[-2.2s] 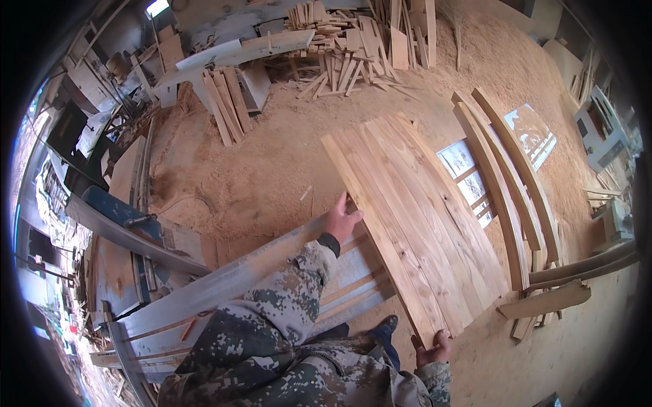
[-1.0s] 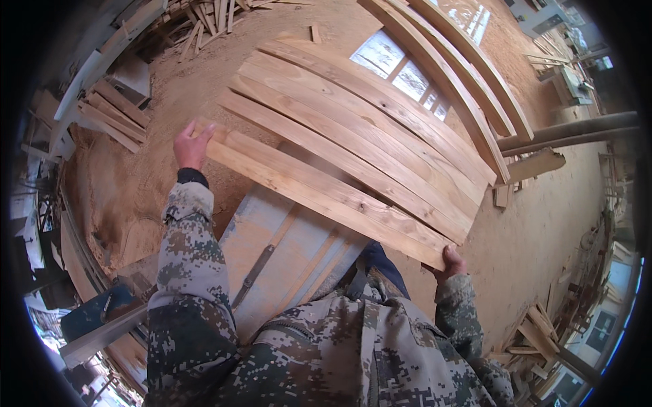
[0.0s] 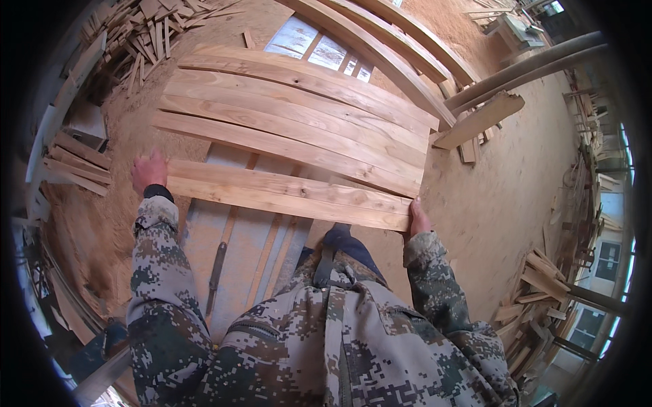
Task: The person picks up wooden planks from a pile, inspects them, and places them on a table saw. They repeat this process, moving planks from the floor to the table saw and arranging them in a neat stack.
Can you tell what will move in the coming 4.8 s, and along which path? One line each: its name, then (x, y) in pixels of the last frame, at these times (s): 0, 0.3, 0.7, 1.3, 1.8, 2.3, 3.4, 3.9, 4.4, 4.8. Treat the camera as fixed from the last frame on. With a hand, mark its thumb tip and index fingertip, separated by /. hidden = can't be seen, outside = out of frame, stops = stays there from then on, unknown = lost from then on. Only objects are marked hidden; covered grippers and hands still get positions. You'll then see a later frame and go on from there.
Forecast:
light yellowish wooden plank: (285, 205) (285, 206) (282, 207) (279, 204) (270, 180) (267, 206) (243, 259) (232, 269) (246, 274) (246, 270)
wooden plank with dark knots: (288, 186) (289, 187) (287, 186) (283, 186) (257, 165) stops
left hand: (156, 151)/(141, 155) (155, 152)/(145, 162) (152, 149)/(142, 161) (161, 160)/(148, 159) (158, 158)/(162, 156) (137, 196)/(150, 173) (137, 328)/(129, 302) (166, 360)/(162, 345) (204, 359)/(199, 351) (214, 350)/(206, 351)
right hand: (416, 196)/(402, 195) (416, 196)/(402, 193) (410, 198)/(397, 195) (410, 198)/(405, 196) (416, 202)/(407, 203) (430, 216)/(416, 216) (411, 184)/(396, 176) (337, 152)/(332, 169) (317, 139)/(319, 161) (287, 140)/(295, 140)

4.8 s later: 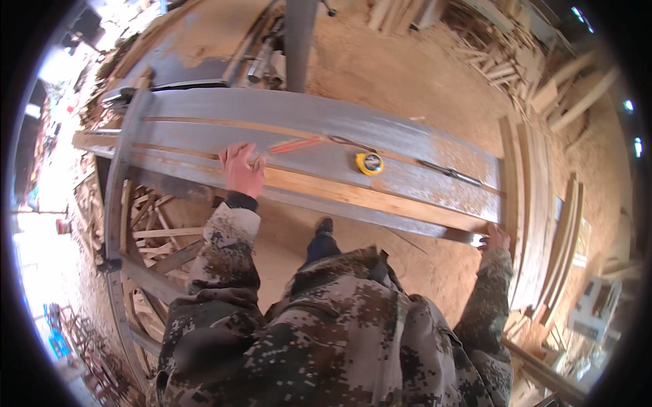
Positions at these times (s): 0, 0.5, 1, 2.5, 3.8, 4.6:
light yellowish wooden plank: (367, 199) (383, 207) (383, 207) (382, 205) (428, 246) (480, 223)
red pencil: (295, 146) (314, 128) (413, 233) (445, 257) (500, 310) (495, 339)
left hand: (258, 162)/(255, 149) (279, 141)/(292, 122) (388, 256)/(401, 230) (370, 212)/(378, 189) (418, 235)/(441, 232) (488, 151)/(494, 137)
right hand: (494, 220)/(488, 225) (438, 267)/(440, 262) (386, 250)/(392, 232) (430, 247)/(427, 242) (458, 303)/(468, 296) (485, 331)/(485, 331)

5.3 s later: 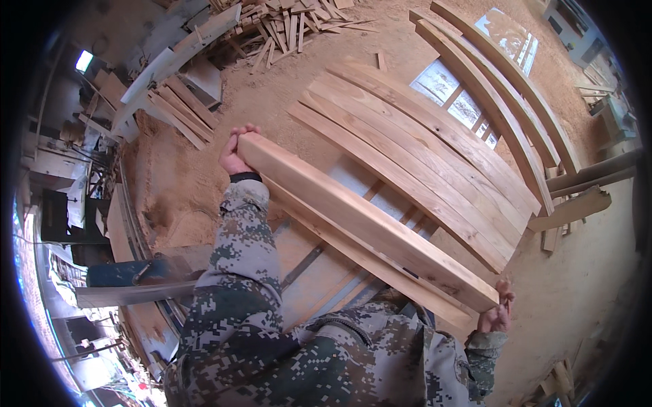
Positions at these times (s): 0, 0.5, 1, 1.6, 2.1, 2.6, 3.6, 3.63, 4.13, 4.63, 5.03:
light yellowish wooden plank: (351, 251) (351, 251) (351, 251) (351, 251) (358, 253) (360, 259) (389, 251) (389, 252) (390, 253) (376, 261) (363, 258)
wooden plank with dark knots: (367, 222) (382, 239) (383, 241) (382, 232) (366, 236) (369, 243) (395, 236) (395, 237) (396, 237) (382, 246) (370, 242)
red pencil: (507, 298) (509, 296) (507, 297) (486, 291) (485, 300) (481, 306) (427, 268) (425, 269) (437, 272) (508, 303) (489, 307)
left hand: (236, 137)/(236, 131) (214, 131)/(217, 130) (230, 133)/(240, 131) (259, 138)/(256, 135) (274, 151)/(263, 159) (276, 159)/(265, 150) (385, 249)/(404, 223) (385, 249)/(404, 223) (384, 248)/(404, 224) (364, 249)/(387, 230) (327, 220)/(322, 183)
right hand: (501, 311)/(511, 295) (508, 311)/(512, 302) (511, 311)/(510, 306) (486, 301)/(491, 293) (476, 301)/(480, 293) (474, 303)/(477, 296) (421, 259)/(420, 253) (421, 259)/(419, 254) (429, 265)/(424, 261) (506, 292)/(506, 283) (490, 303)/(489, 294)

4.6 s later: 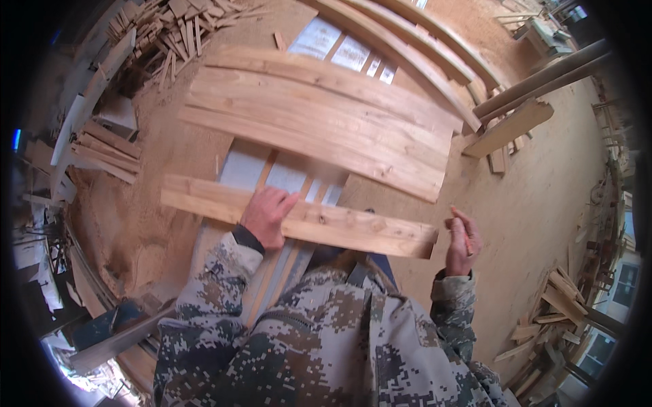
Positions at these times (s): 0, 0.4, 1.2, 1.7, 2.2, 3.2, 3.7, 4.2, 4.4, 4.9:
light yellowish wooden plank: (300, 230) (295, 232) (294, 229) (286, 231) stops
wooden plank with dark knots: (304, 213) (300, 213) (298, 211) (289, 213) stops
pale pinkish wooden plank: (314, 149) (314, 149) (314, 149) (310, 150) (304, 165) (316, 185) (319, 187) (318, 186) (315, 182) (314, 162)
red pencil: (464, 232) (446, 241) (448, 239) (454, 228) (460, 216) (479, 213) (466, 220) hidden hidden hidden
left hand: (283, 222)/(298, 195) (239, 205)/(223, 170) (169, 175)/(169, 174) (183, 119)/(171, 116) (174, 127)/(175, 125) (159, 136)/(174, 129) (187, 132)/(188, 140) (184, 126)/(188, 138) (198, 130)/(181, 133) (347, 198)/(313, 176)
right hand: (456, 221)/(454, 211) (444, 236)/(441, 228) (446, 233)/(441, 229) (445, 197)/(443, 201) (452, 222)/(457, 214) (486, 219)/(480, 213) (457, 213)/(459, 215) (452, 207)/(448, 216) (451, 203)/(442, 208) (447, 202)/(439, 204)

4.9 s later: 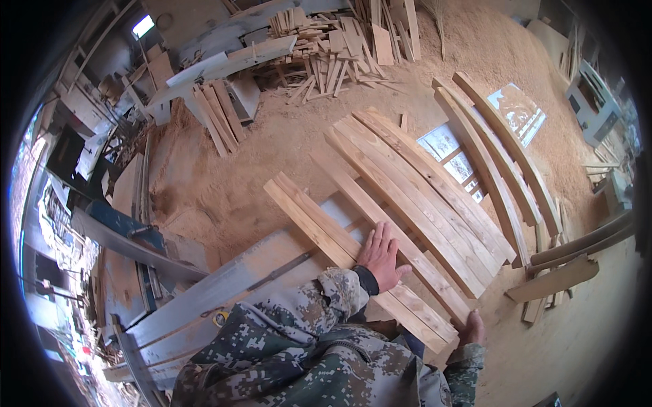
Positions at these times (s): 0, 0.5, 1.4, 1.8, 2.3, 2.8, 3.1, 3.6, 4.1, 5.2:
pale pinkish wooden plank: (392, 232) (363, 226) (363, 226) (363, 226) (363, 226) (363, 226) (370, 225) (369, 227) (361, 230) (354, 239)
pale wooden plank: (410, 210) (410, 210) (410, 233) (426, 245) (422, 249) (412, 236) (410, 232) (398, 234) (382, 231) (372, 238)
pale grained wooden plank: (421, 199) (421, 199) (421, 199) (421, 199) (421, 199) (421, 199) (421, 199) (421, 199) (421, 199) (452, 256)
red pencil: hidden hidden (508, 309) (527, 308) (496, 316) (469, 320) hidden hidden hidden hidden
left hand: (408, 265)/(392, 237) (441, 329)/(436, 305) (443, 248)/(431, 245) (430, 259)/(453, 251) (474, 289)/(445, 286) (452, 296)/(421, 294) (461, 291)/(436, 285) (453, 269)/(406, 276) (448, 280)/(415, 274) (483, 291)/(472, 278)
right hand: (477, 310)/(469, 310) (481, 303)/(473, 306) (494, 315)/(494, 298) (512, 330)/(520, 299) (508, 312)/(493, 311) (481, 300)/(471, 313) (479, 302)/(467, 317) (471, 296)/(460, 309) (477, 287)/(468, 290) (518, 306)/(496, 316)

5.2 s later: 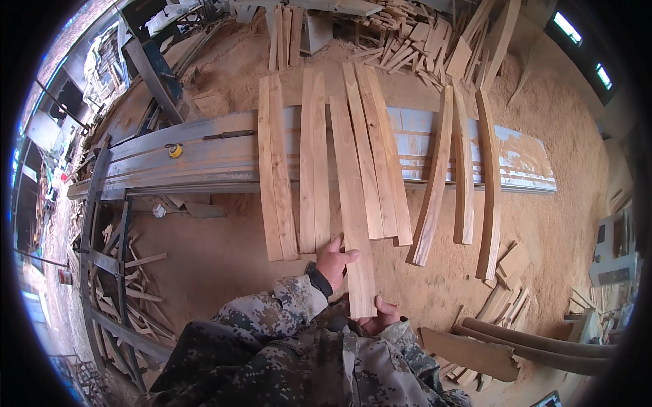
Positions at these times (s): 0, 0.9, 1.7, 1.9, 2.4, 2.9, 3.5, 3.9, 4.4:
pale grained wooden plank: (352, 203) (358, 217) (350, 210) (350, 207) (344, 186) (335, 164) stops
wooden plank with knotty edge: (366, 156) (366, 156) (366, 156) (366, 156) (366, 156) (366, 156) (362, 161) (366, 182) (370, 189)
left hand: (356, 251)/(357, 235) (373, 259)/(373, 247) (333, 278)/(335, 265) (312, 255)/(312, 240) (302, 237)/(302, 224) (353, 215)/(347, 209) (376, 199)/(365, 189) (380, 245)/(365, 239) (379, 288)/(363, 255)
right hand: (380, 297)/(356, 291) (390, 309)/(353, 310) (372, 293)/(349, 293) (367, 280)/(347, 279) (359, 251)/(342, 252) (351, 242)/(343, 236) (387, 253)/(368, 253) (399, 284)/(367, 289) (388, 286)/(369, 286)

